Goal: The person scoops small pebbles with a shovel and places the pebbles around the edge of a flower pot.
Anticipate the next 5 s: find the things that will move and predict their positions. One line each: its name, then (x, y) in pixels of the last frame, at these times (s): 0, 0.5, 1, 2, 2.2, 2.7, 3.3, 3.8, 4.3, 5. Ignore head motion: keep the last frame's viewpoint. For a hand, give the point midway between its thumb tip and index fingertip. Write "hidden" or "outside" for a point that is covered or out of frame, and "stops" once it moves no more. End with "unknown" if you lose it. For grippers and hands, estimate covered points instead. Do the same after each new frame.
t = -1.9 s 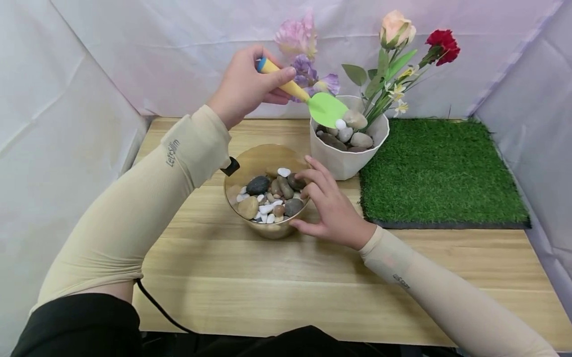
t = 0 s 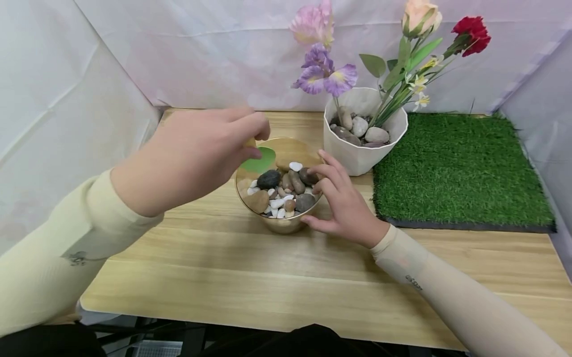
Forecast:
green shovel with yellow handle: (256, 152) (263, 155) (267, 161) (257, 154) (257, 154) (250, 151) (249, 144) (244, 152) (240, 159) (237, 163)
smooth black oval stone: (268, 179) (268, 179) (268, 179) (266, 178) (265, 178) (267, 184) (259, 176) (265, 179) (270, 181) (298, 192)
left hand: (260, 149) (258, 158) (259, 152) (255, 145) (252, 140) (238, 135) (235, 138) (262, 171) (224, 138) (209, 143)

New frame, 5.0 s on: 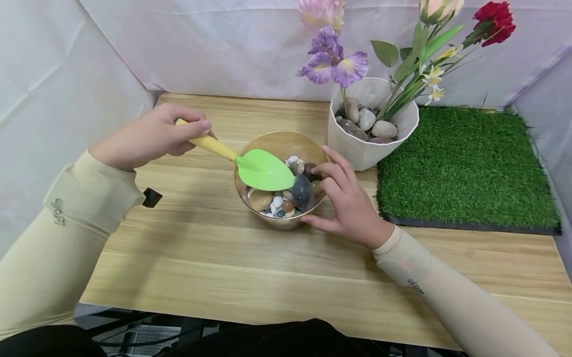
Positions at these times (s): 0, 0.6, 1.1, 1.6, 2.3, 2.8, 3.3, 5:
green shovel with yellow handle: (236, 158) (239, 166) (248, 171) (233, 144) (258, 177) (259, 168) (270, 141) (259, 130)
smooth black oval stone: (301, 191) (302, 192) (308, 198) (308, 197) (308, 194) (312, 177) (327, 147) (353, 138)
left hand: (206, 135) (212, 142) (220, 150) (200, 127) (235, 153) (230, 148) (238, 119) (238, 122)
right hand: (310, 206) (308, 203) (303, 196) (315, 183) (312, 186) (313, 181) (355, 149) (374, 107)

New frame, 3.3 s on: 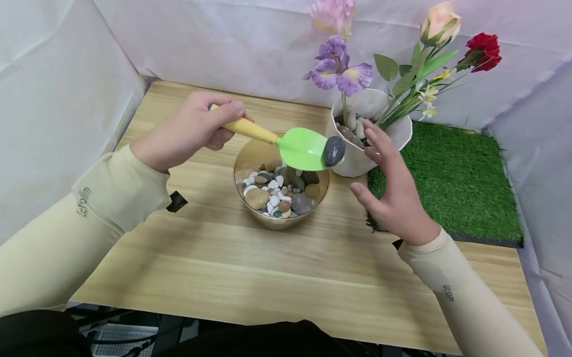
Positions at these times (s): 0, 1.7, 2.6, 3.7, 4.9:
green shovel with yellow handle: (277, 140) (265, 128) (270, 149) (268, 138) (265, 158)
smooth black oval stone: (333, 151) (361, 144) stops
left hand: (247, 116) (244, 118) (244, 133) (251, 118) (246, 118)
right hand: (360, 155) (381, 117) (361, 130) (356, 142) (349, 146)

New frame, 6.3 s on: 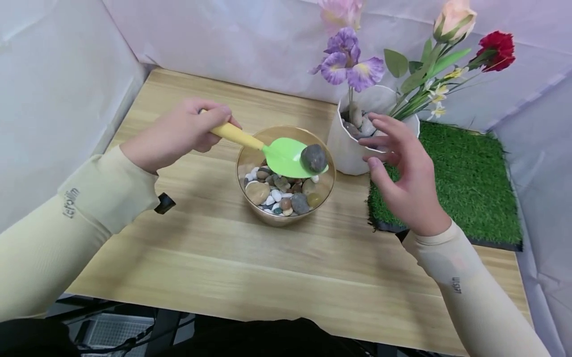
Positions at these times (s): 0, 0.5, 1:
green shovel with yellow handle: (264, 148) (293, 101) hidden
round gray-brown stone: (314, 159) (352, 110) hidden
left hand: (234, 121) (258, 76) unknown
right hand: (375, 139) (422, 119) unknown

